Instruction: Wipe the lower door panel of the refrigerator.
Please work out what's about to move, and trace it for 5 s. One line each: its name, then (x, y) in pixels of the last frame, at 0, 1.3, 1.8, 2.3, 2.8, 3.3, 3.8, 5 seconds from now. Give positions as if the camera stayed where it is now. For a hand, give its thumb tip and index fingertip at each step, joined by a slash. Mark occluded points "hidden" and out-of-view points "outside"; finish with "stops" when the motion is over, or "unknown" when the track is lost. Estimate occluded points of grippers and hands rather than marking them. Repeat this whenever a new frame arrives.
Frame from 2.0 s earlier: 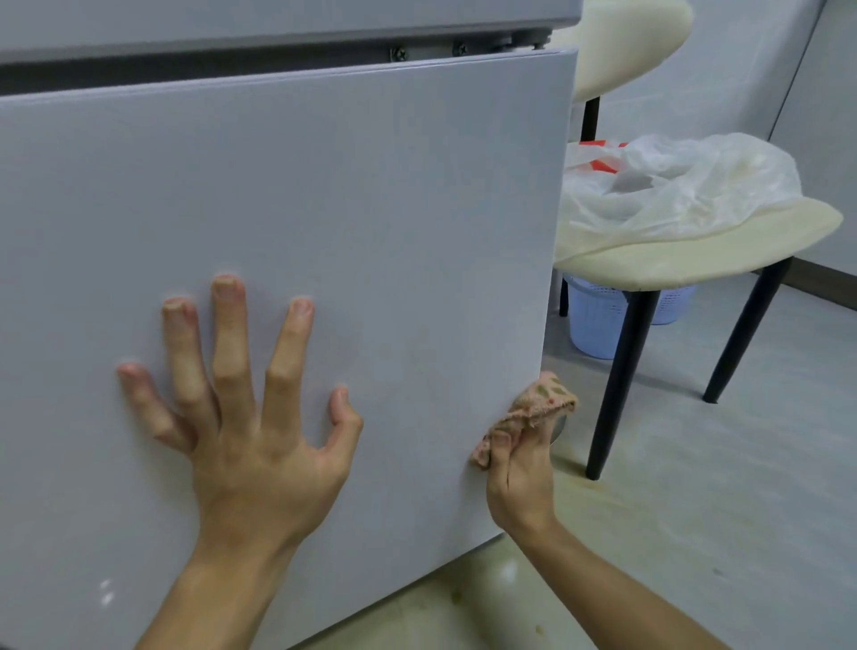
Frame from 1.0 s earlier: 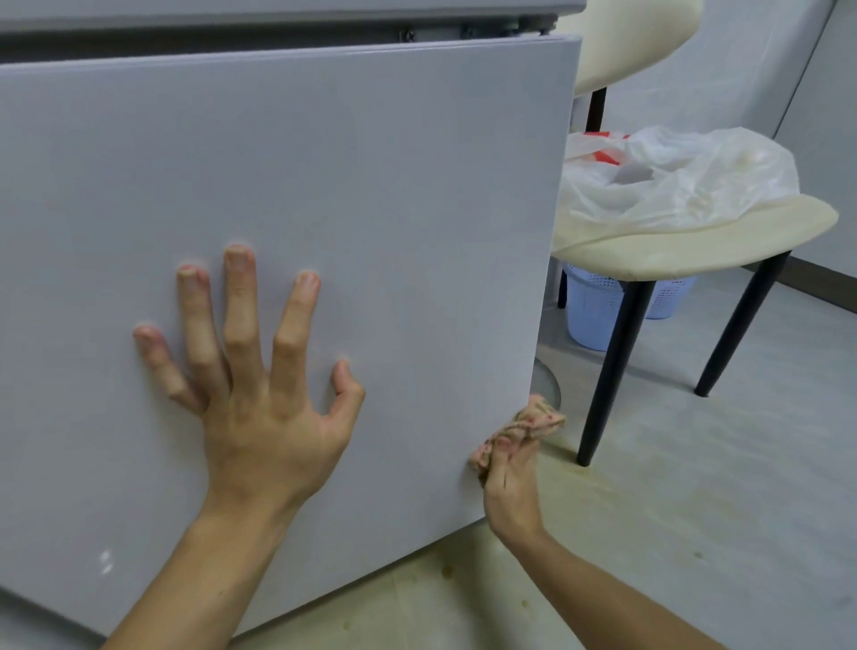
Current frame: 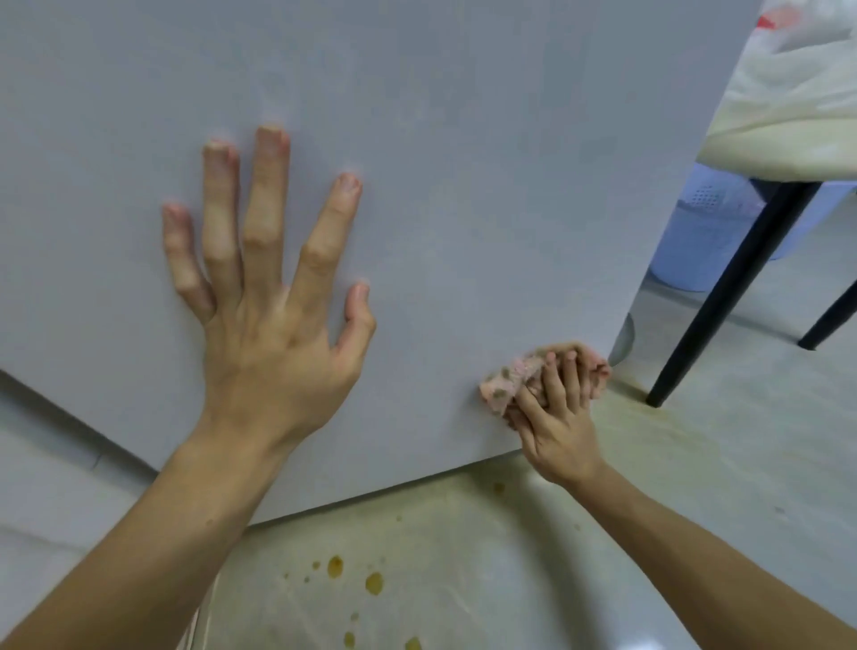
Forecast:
pink floral cloth: (538, 375) (292, 390) (263, 466) (177, 423) (303, 511) (282, 376) (417, 382) (552, 383)
left hand: (349, 276)/(330, 173) (134, 382)/(112, 272) (57, 419)/outside (58, 405)/outside (103, 395)/(22, 314) (203, 390)/(132, 335) (279, 398)/(231, 338) (326, 378)/(299, 307)
right hand: (513, 395)/(509, 368) (330, 378)/(289, 351) (287, 477)/(232, 462) (176, 424)/(135, 408) (331, 502)/(280, 493) (323, 385)/(288, 366) (440, 378)/(413, 371) (576, 375)/(557, 377)

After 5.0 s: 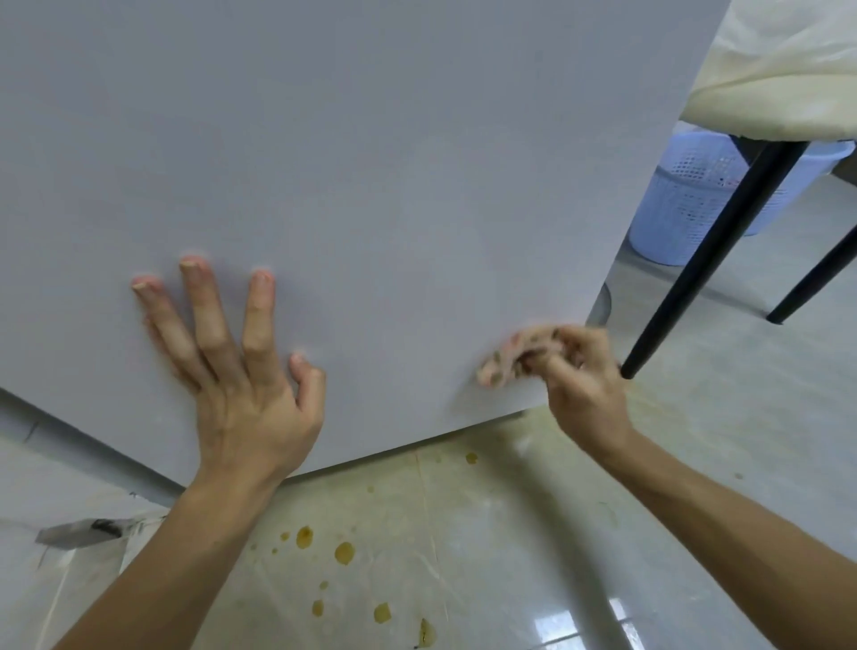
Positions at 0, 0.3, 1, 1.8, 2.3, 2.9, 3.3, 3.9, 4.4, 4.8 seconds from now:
pink floral cloth: (526, 354) (473, 420) (414, 406) (237, 367) outside (280, 241) outside (350, 317) (461, 251) outside
left hand: (285, 344)/(249, 264) (287, 343)/(254, 260) (198, 272)/(113, 161) outside outside (0, 287)/outside outside (98, 263)/outside (108, 241)/outside outside
right hand: (551, 346)/(531, 348) (481, 410)/(479, 421) (417, 405)/(410, 406) (243, 352)/(241, 357) outside (303, 244)/(309, 258) outside (383, 291)/(364, 281) (473, 261)/(463, 242) outside

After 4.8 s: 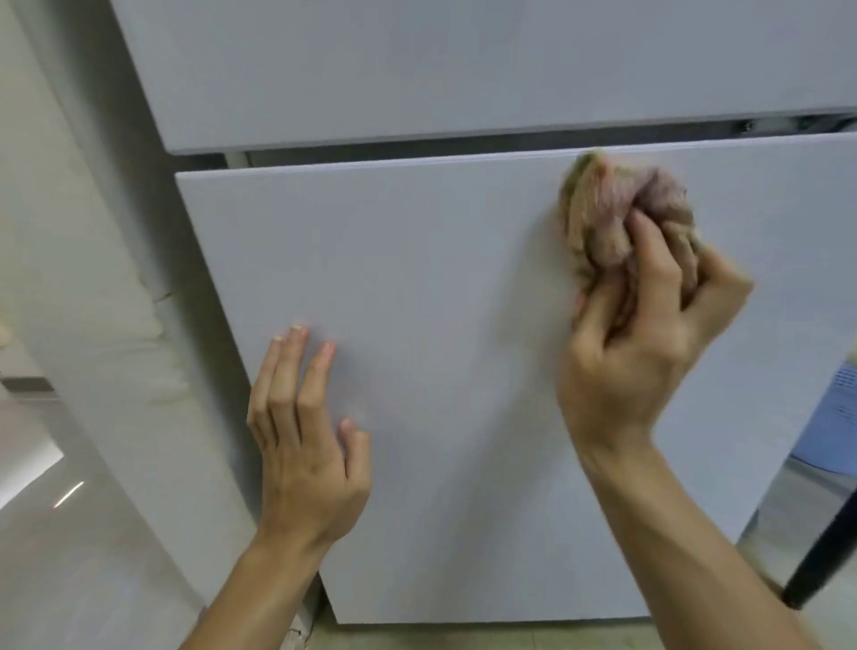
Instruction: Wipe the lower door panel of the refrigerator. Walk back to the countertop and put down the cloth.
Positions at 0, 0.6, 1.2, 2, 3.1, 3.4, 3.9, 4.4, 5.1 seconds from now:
pink floral cloth: (624, 221) (362, 503) outside hidden hidden hidden hidden hidden hidden
left hand: (337, 415)/(318, 342) (327, 454)/(340, 417) outside unknown
right hand: (624, 269)/(629, 224) (370, 512)/(345, 483) outside unknown

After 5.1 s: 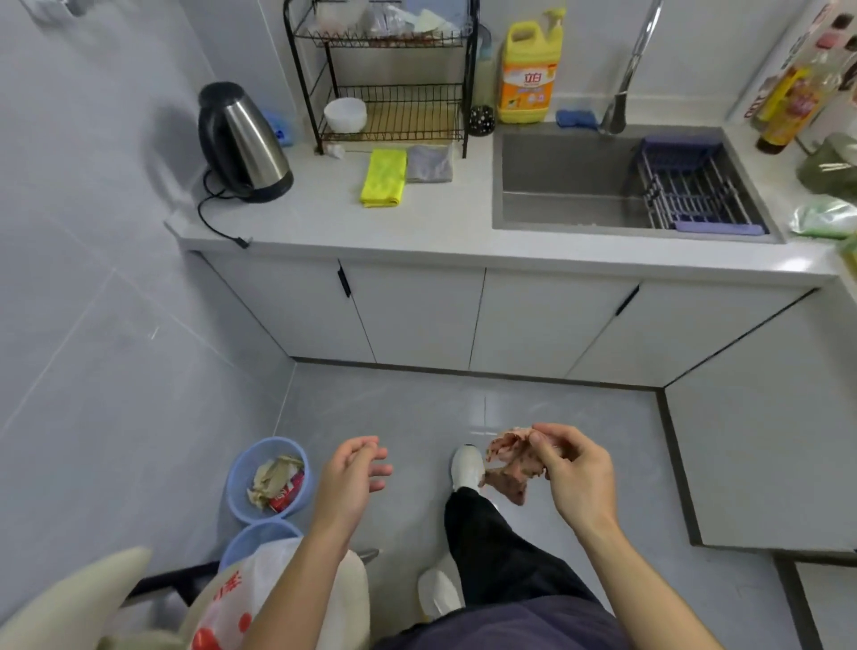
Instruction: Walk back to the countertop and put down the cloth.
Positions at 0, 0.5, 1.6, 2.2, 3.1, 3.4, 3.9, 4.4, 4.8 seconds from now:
pink floral cloth: (514, 464) (461, 277) (441, 129) (451, 133) (426, 166) (427, 193) (431, 192) (431, 205) (433, 202)
left hand: (367, 447)/(378, 445) (357, 306)/(367, 305) (426, 166)/(424, 161) (428, 176)/(421, 184) (375, 180)/(388, 163) (375, 204)/(387, 191) (374, 182)/(367, 172) (380, 212)/(375, 211) (380, 214)/(379, 213)
right hand: (534, 438)/(532, 432) (474, 258)/(470, 262) (435, 62)/(437, 74) (465, 80)/(462, 75) (482, 179)/(480, 182) (481, 216)/(478, 216) (480, 180)/(487, 178) (473, 218)/(483, 221) (482, 222)/(482, 224)

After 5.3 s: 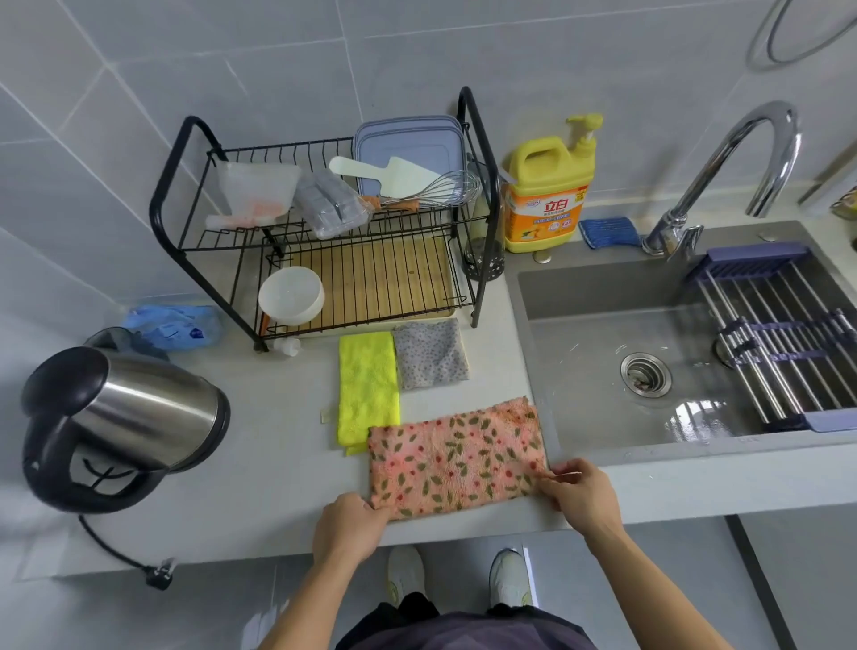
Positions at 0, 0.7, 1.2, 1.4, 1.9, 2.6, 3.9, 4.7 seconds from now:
pink floral cloth: (457, 460) (467, 481) (466, 482) (466, 484) (467, 481) (464, 468) (409, 474) (450, 485)
left hand: (385, 509)/(369, 531) (383, 454)/(389, 437) (381, 458)/(380, 457) (382, 467)/(382, 468) (396, 457)/(393, 449) (388, 463)/(395, 451) (383, 486)/(379, 460) (433, 513)/(432, 461)
right hand: (535, 481)/(551, 480) (535, 433)/(528, 429) (536, 433)/(528, 424) (528, 427)/(523, 422) (529, 432)/(527, 426) (536, 436)/(555, 452) (433, 504)/(429, 479) (486, 535)/(483, 492)

